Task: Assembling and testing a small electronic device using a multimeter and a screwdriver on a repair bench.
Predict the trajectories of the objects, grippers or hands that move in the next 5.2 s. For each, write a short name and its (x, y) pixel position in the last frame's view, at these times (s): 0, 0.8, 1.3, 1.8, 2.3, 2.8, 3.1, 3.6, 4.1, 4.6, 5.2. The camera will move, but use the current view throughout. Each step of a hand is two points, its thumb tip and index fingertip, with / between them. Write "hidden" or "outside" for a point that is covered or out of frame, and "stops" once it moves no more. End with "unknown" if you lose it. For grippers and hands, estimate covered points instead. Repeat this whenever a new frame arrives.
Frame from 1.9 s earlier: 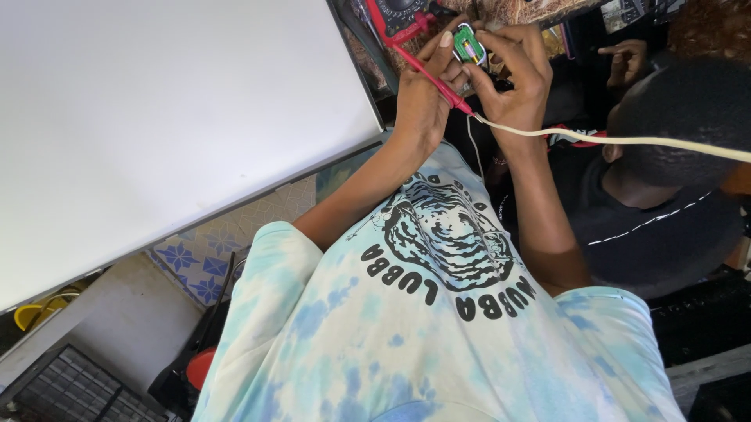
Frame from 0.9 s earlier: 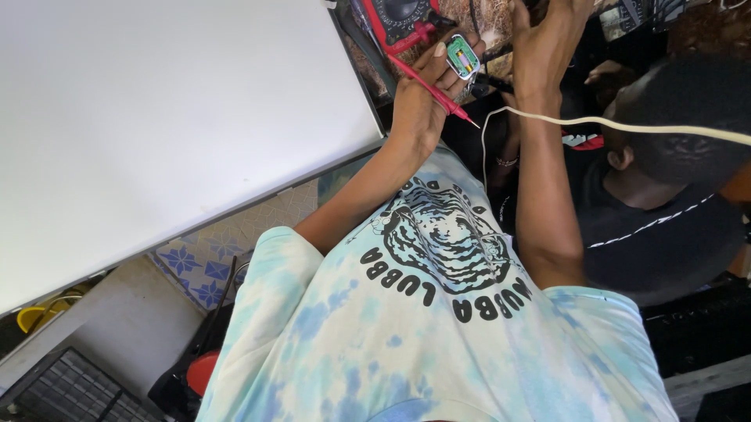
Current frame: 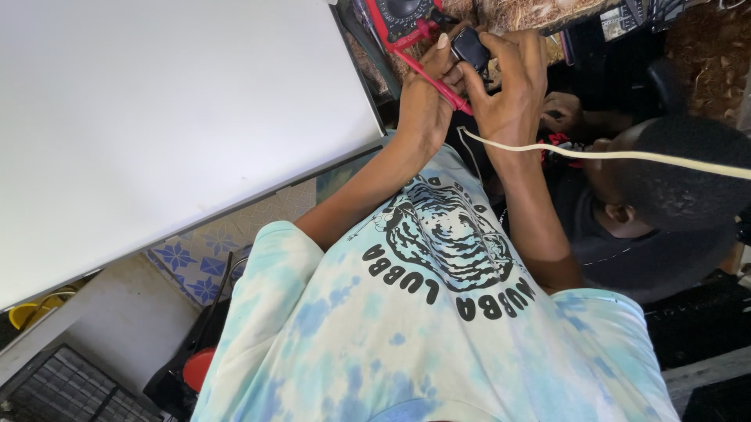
key fob body with green circuit board: (466, 52) (462, 57) (472, 56) (481, 57) (482, 62) (486, 61) (495, 65) (493, 83) (490, 64) (486, 68) (485, 74)
black key fob cover: (471, 48) (465, 54) (475, 53) (483, 55) (483, 61) (486, 60) (495, 65) (493, 83) (489, 64) (485, 66) (485, 72)
red multimeter probe: (437, 84) (435, 84) (443, 90) (451, 95) (446, 98) (454, 97) (452, 96) (454, 110) (458, 104) (460, 106) (463, 111)
left hand: (445, 42)/(458, 35) (463, 55)/(460, 31) (476, 62)/(475, 27) (478, 66)/(483, 30) (474, 74)/(474, 39) (480, 68)/(482, 34) (476, 76)/(480, 39) (470, 92)/(476, 57) (477, 71)/(480, 28) (479, 73)/(482, 33) (492, 84)/(486, 41)
right hand: (462, 60)/(483, 36) (461, 70)/(476, 41) (493, 61)/(493, 51) (501, 66)/(505, 59) (502, 71)/(509, 57) (506, 67)/(502, 53) (514, 74)/(527, 65) (514, 93)/(521, 88) (520, 80)/(509, 74) (507, 80)/(503, 87) (493, 84)/(500, 78)

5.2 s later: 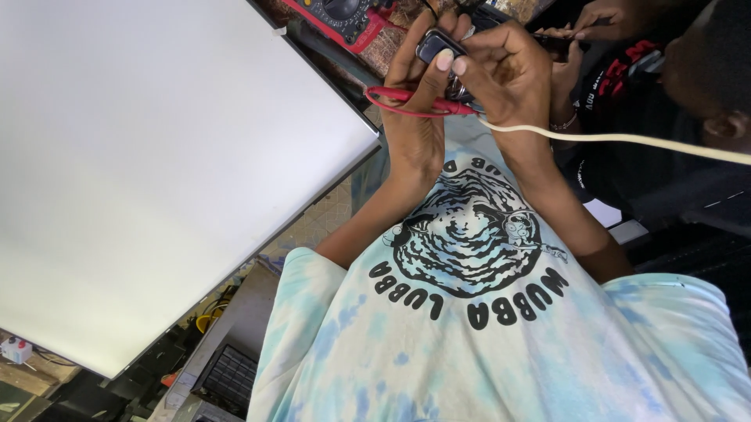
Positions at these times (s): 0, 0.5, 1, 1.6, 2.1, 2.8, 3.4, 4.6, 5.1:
key fob body with green circuit board: (440, 52) (458, 46) (455, 45) (455, 48) (455, 48) (458, 49) (448, 46) (452, 45) (440, 47)
black key fob cover: (440, 49) (461, 44) (460, 42) (456, 45) (456, 44) (461, 44) (450, 41) (458, 37) (442, 44)
red multimeter probe: (427, 101) (433, 110) (433, 115) (438, 108) (436, 106) (439, 107) (431, 109) stops
left hand: (448, 62)/(430, 15) (444, 66)/(444, 16) (446, 70)/(434, 14) (447, 64)/(439, 6) (448, 65)/(440, 5) (454, 69)/(438, 6) (437, 67)/(431, 8) (425, 58)/(431, 6) (430, 58)/(429, 4)
right hand: (452, 60)/(464, 48) (483, 49)/(484, 48) (479, 48)/(477, 44) (481, 47)/(488, 39) (478, 70)/(485, 39) (480, 74)/(489, 39) (467, 50)/(474, 31) (483, 32)/(480, 24) (462, 43)/(472, 31)

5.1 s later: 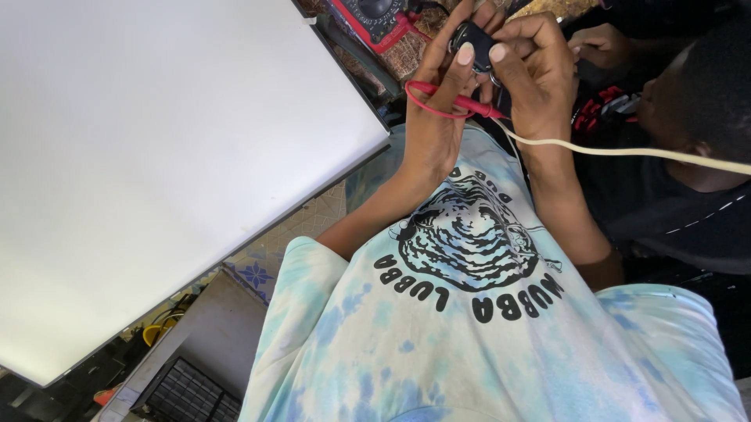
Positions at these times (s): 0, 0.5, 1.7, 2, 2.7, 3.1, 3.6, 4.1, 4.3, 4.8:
key fob body with green circuit board: (472, 48) (487, 54) (713, 25) (657, 52) (558, 160) (554, 136) (550, 153) (561, 143) (561, 132) (536, 110)
black key fob cover: (474, 46) (491, 53) (717, 22) (658, 50) (560, 162) (559, 134) (554, 152) (562, 147) (562, 135) (539, 110)
left hand: (464, 55)/(467, 7) (481, 64)/(496, 13) outside unknown
right hand: (493, 46)/(500, 38) (496, 63)/(493, 61) (728, 33)/(702, 41) (667, 58)/(652, 56) (539, 169)/(564, 140) (549, 166)/(574, 135) (541, 178)/(567, 154) (557, 160)/(549, 142) (555, 155)/(545, 140) (544, 134)/(529, 117)

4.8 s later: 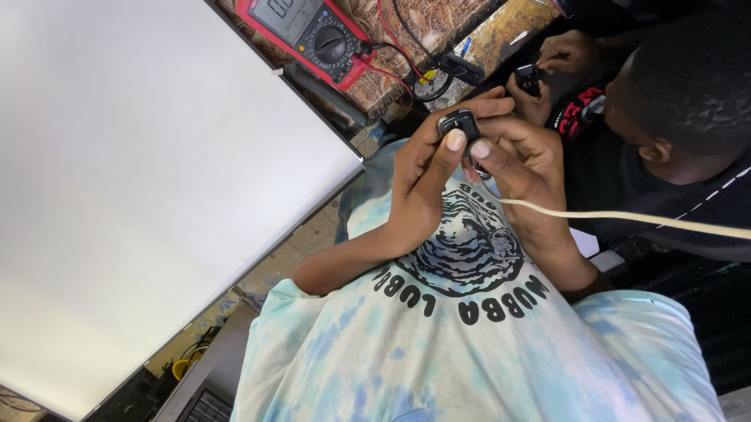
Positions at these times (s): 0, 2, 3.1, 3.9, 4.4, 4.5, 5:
key fob body with green circuit board: (458, 127) (372, 109) (380, 106) (384, 104) (400, 99) (400, 104) (421, 101)
black key fob cover: (460, 127) (372, 109) (380, 106) (384, 104) (400, 99) (400, 104) (421, 101)
green-handled screwdriver: hidden hidden (482, 128) (486, 126) (500, 119) (498, 128) (511, 129)
left hand: (459, 137)/(493, 107) (379, 107)/(400, 99) (386, 110)/(405, 91) (390, 107)/(411, 92) (407, 105)/(416, 91) (409, 106)/(419, 93) (427, 106)/(435, 95)

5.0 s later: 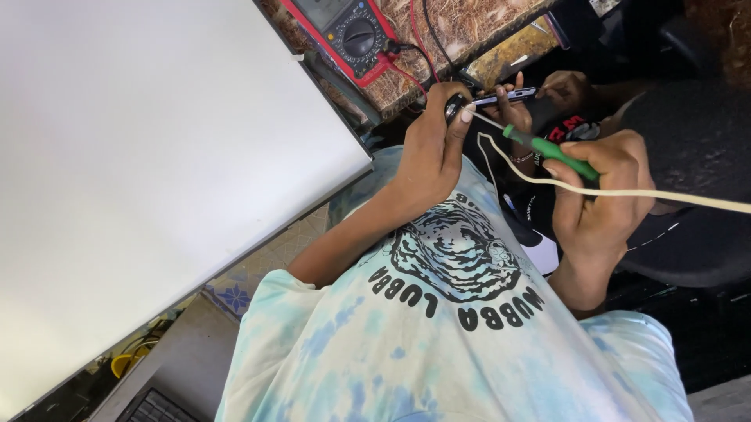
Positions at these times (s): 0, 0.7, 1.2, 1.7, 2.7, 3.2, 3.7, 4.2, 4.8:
key fob body with green circuit board: (456, 107) (463, 111) (469, 110) (475, 115) (482, 89) (488, 95) (490, 97) (489, 110) (492, 112)
black key fob cover: (456, 107) (463, 111) (469, 110) (475, 115) (482, 89) (488, 95) (490, 97) (489, 110) (492, 112)
green-handled screwdriver: (533, 143) (542, 148) (546, 152) (548, 156) (557, 199) (542, 181) (540, 179) stops
left hand: (464, 112)/(469, 103) (474, 117)/(480, 108) (477, 116)/(489, 92) (485, 119)/(495, 102) (495, 88)/(509, 92) (505, 94)/(515, 100) (510, 97)/(514, 100) (506, 109)/(506, 112) (507, 111)/(509, 115)
right hand: (554, 158)/(570, 155) (575, 168)/(583, 165) (570, 171)/(581, 157) (574, 172)/(585, 167) (591, 226)/(599, 222) (565, 200)/(568, 196) (555, 189)/(565, 189) (532, 182)/(550, 168) (536, 176)/(556, 180)

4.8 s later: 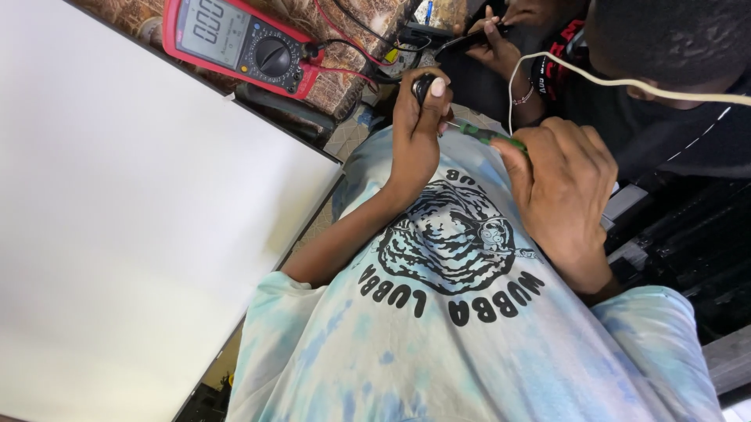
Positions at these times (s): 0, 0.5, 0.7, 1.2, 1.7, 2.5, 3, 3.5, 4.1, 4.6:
key fob body with green circuit board: (426, 89) (424, 90) (421, 95) (427, 103) (422, 103) (425, 97) (422, 96) (421, 97) (411, 98) (407, 104)
black key fob cover: (426, 89) (424, 90) (421, 95) (427, 103) (422, 103) (425, 97) (422, 96) (421, 97) (411, 98) (407, 104)
green-handled screwdriver: (495, 140) (484, 143) (487, 139) (474, 152) (483, 143) (471, 150) (481, 141) (464, 156) (514, 175) (545, 197)
left hand: (439, 83)/(448, 85) (436, 84)/(447, 90) (436, 87)/(446, 93) (439, 94)/(445, 103) (435, 97)/(443, 106) (432, 92)/(448, 95) (430, 90)/(445, 92) (429, 89)/(446, 93) (410, 86)/(438, 71) (407, 91)/(440, 44)
right hand: (490, 145)/(517, 141) (484, 147)/(497, 137) (473, 151)/(512, 152) (478, 153)/(484, 149) (468, 150)/(504, 148) (460, 156)/(481, 141) (464, 149)/(498, 139) (450, 163)/(470, 139) (500, 180)/(533, 166) (533, 194)/(528, 192)

